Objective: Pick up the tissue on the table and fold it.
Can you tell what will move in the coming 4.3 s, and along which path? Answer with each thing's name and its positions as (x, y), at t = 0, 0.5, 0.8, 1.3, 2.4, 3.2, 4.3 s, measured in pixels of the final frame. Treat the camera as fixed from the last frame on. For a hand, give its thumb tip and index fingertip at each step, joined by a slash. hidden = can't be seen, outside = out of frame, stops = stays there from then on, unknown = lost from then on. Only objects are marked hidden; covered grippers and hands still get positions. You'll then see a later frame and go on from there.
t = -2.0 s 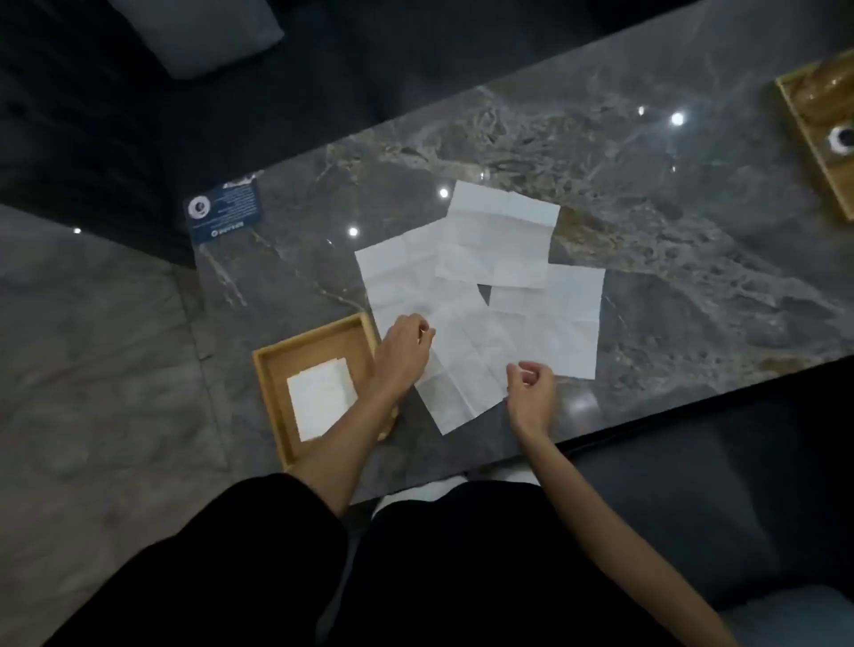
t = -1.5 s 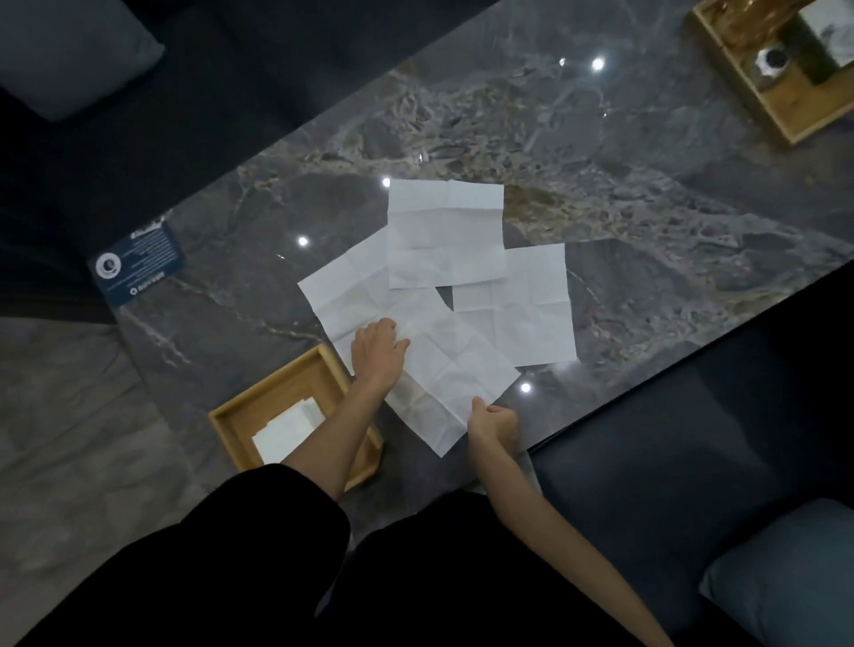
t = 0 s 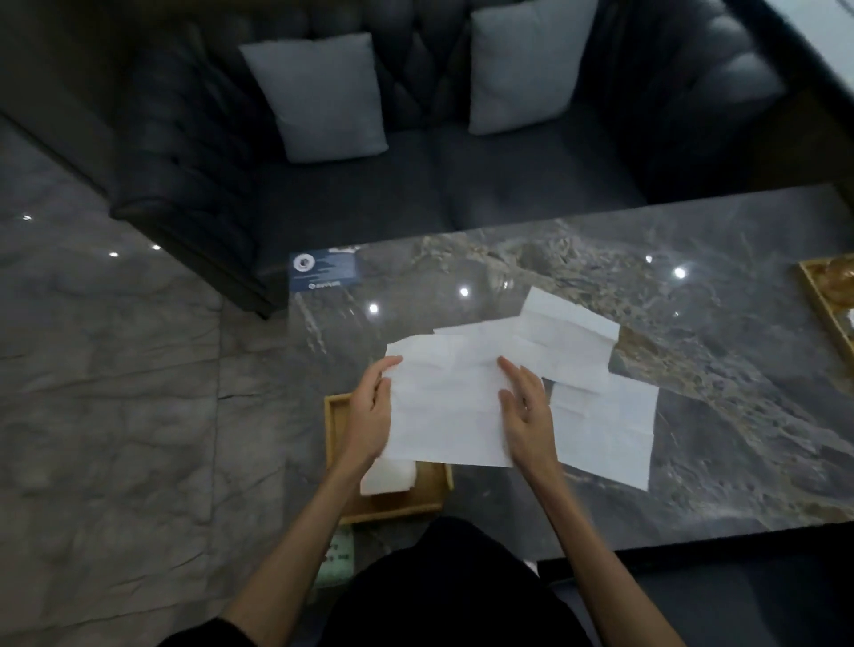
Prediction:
white paper tissue: (450, 402) (382, 371) (322, 373) (330, 332) (339, 322) (411, 339) (354, 331)
left hand: (387, 377)/(402, 354) (329, 366)/(320, 324) (304, 356)/(345, 311) (224, 280)/(315, 290) (284, 301)/(277, 294) (385, 373)/(395, 376) (321, 313)/(333, 294)
right hand: (504, 391)/(501, 362) (446, 352)/(440, 325) (398, 359)/(428, 293) (363, 274)/(389, 227) (412, 293)/(407, 293) (397, 271)/(377, 263) (391, 309)/(383, 295)

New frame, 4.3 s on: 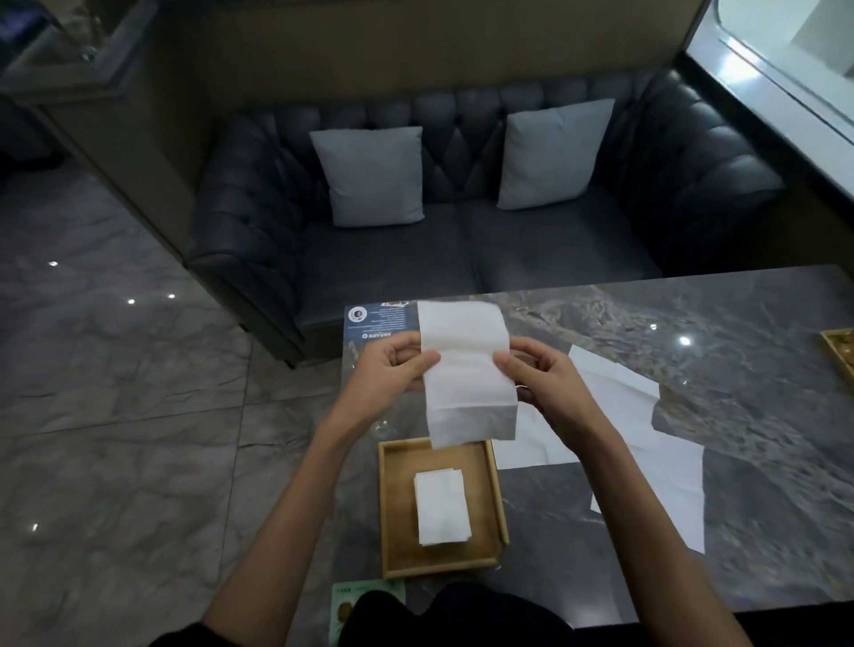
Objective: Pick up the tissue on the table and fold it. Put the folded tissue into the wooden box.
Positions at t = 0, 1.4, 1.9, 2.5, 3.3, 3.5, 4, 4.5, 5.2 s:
white paper tissue: (467, 372) (461, 366) (468, 373) (462, 368) (455, 377) (448, 380) (447, 435) (435, 506) (447, 499)
left hand: (434, 356)/(443, 339) (438, 358)/(430, 326) (432, 348)/(442, 331) (439, 366)/(437, 341) (429, 350)/(439, 354) (421, 351)/(433, 356) (436, 447)/(436, 401) (423, 523)/(423, 475) (438, 508)/(420, 467)
right hand: (497, 354)/(488, 342) (472, 351)/(472, 338) (485, 348)/(471, 343) (499, 336)/(479, 320) (476, 353)/(500, 307) (475, 364)/(496, 312) (471, 448)/(465, 410) (452, 520)/(449, 488) (501, 491)/(502, 477)

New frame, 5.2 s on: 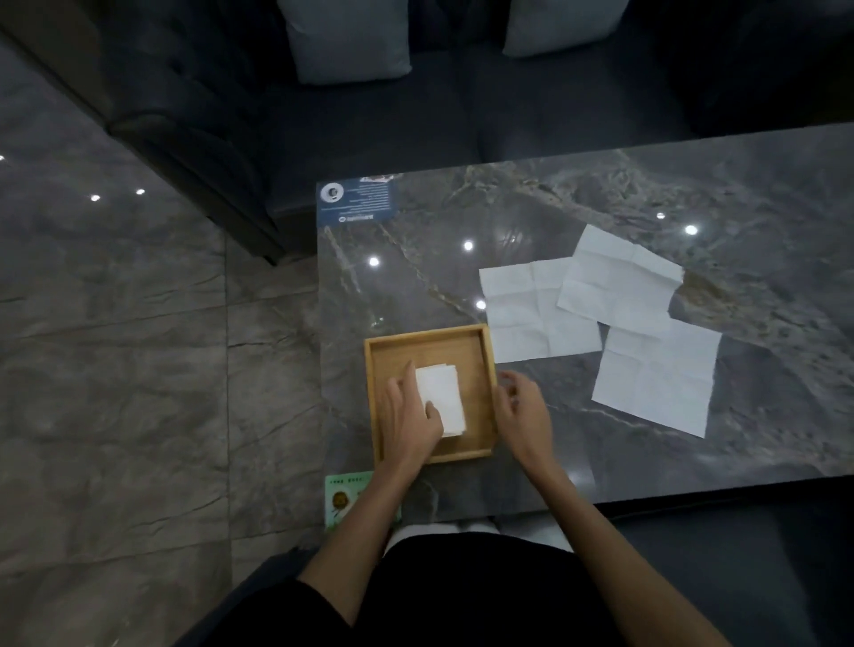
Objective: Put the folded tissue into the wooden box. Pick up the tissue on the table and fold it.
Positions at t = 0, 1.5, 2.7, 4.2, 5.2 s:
white paper tissue: (621, 279) (646, 263) (437, 233) (445, 188) (431, 212)
left hand: (430, 404)/(410, 363) (588, 242)/(585, 241) (399, 238)/(393, 224) (329, 185)/(365, 151) (391, 195)/(403, 179)
right hand: (499, 385)/(501, 372) (685, 256)/(680, 263) (514, 219)/(488, 231) (569, 131)/(541, 144) (479, 179)/(456, 200)

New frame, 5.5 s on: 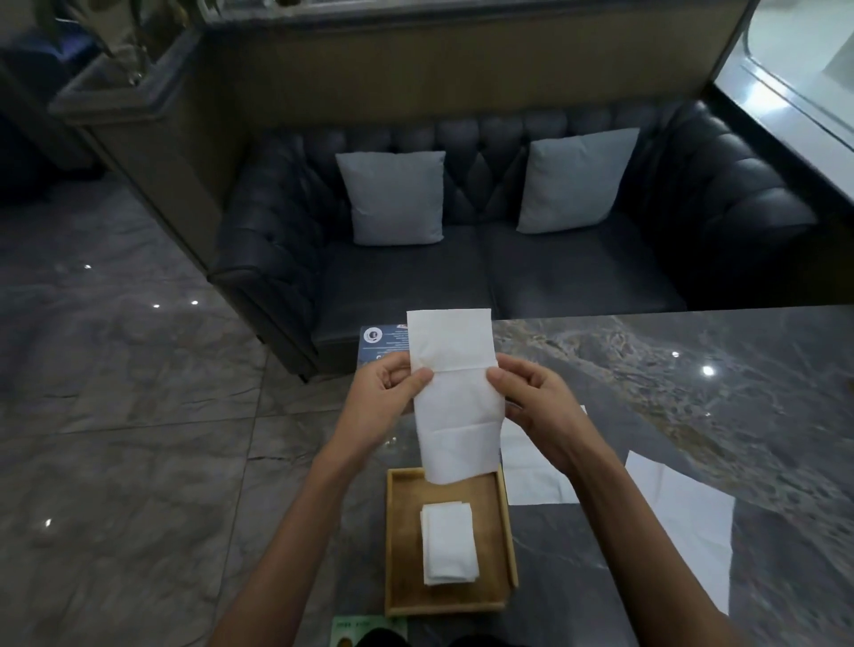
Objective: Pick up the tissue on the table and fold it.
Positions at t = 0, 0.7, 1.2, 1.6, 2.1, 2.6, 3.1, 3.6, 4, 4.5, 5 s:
white paper tissue: (456, 394) (466, 399) (479, 390) (441, 387) (435, 384) (446, 396) (444, 416) (453, 403) (449, 387) (465, 385) (439, 379)
left hand: (428, 370)/(438, 358) (414, 362)/(434, 360) (433, 361)/(430, 328) (403, 343)/(415, 349) (395, 337)/(403, 349) (414, 364)/(425, 348) (405, 372)/(425, 358) (417, 379)/(416, 343) (421, 366)/(414, 335) (413, 370)/(431, 356) (422, 395)/(414, 355)
right hand: (489, 374)/(482, 361) (500, 349)/(486, 354) (505, 337)/(493, 329) (475, 368)/(459, 376) (473, 391)/(464, 413) (481, 384)/(455, 405) (470, 370)/(457, 358) (496, 350)/(466, 358) (460, 378)/(460, 357) (484, 366)/(460, 368) (475, 350)/(457, 346)

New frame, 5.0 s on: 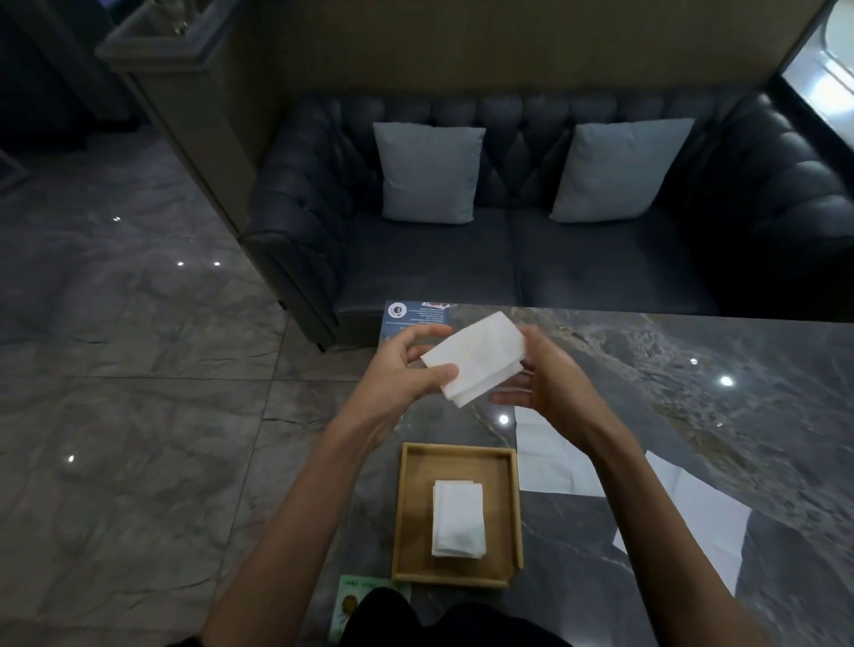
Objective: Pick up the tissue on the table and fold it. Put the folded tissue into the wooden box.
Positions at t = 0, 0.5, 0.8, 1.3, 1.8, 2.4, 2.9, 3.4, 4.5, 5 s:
white paper tissue: (476, 358) (476, 389) (473, 399) (465, 409) (471, 428) (460, 515) stops
white paper tissue: (695, 522) (695, 522) (695, 522) (695, 522) (695, 522) (695, 522) (695, 522) (695, 522) (688, 527) (715, 527)
left hand: (458, 372)/(453, 331) (476, 386)/(487, 381) (454, 368)/(464, 370) (450, 410)/(430, 354) (459, 449)/(452, 383) (439, 539)/(445, 481) (445, 544)/(437, 487) (443, 500)/(429, 491) (659, 498)/(638, 503) (673, 515)/(652, 504)
right hand: (516, 332)/(497, 327) (505, 345)/(489, 338) (494, 346)/(483, 321) (485, 396)/(503, 338) (498, 432)/(488, 397) (479, 533)/(473, 491) (473, 544)/(469, 497) (508, 505)/(498, 499) (737, 560)/(731, 562) (775, 542)/(773, 536)

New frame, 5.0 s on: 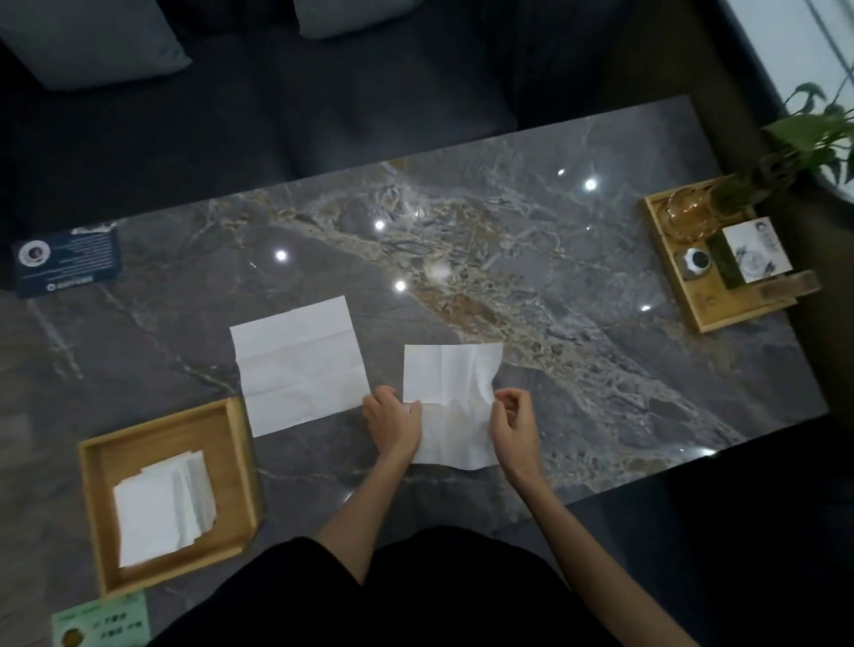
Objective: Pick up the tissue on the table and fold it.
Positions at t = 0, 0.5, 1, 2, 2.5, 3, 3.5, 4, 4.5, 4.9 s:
white paper tissue: (452, 404) (412, 419) (157, 472) outside outside outside outside outside outside outside
left hand: (416, 404)/(396, 400) (402, 413)/(422, 404) (54, 464)/(66, 455) outside outside outside outside outside outside outside
right hand: (498, 404)/(494, 400) (430, 419)/(410, 391) (234, 419)/(233, 380) outside outside outside outside outside outside outside

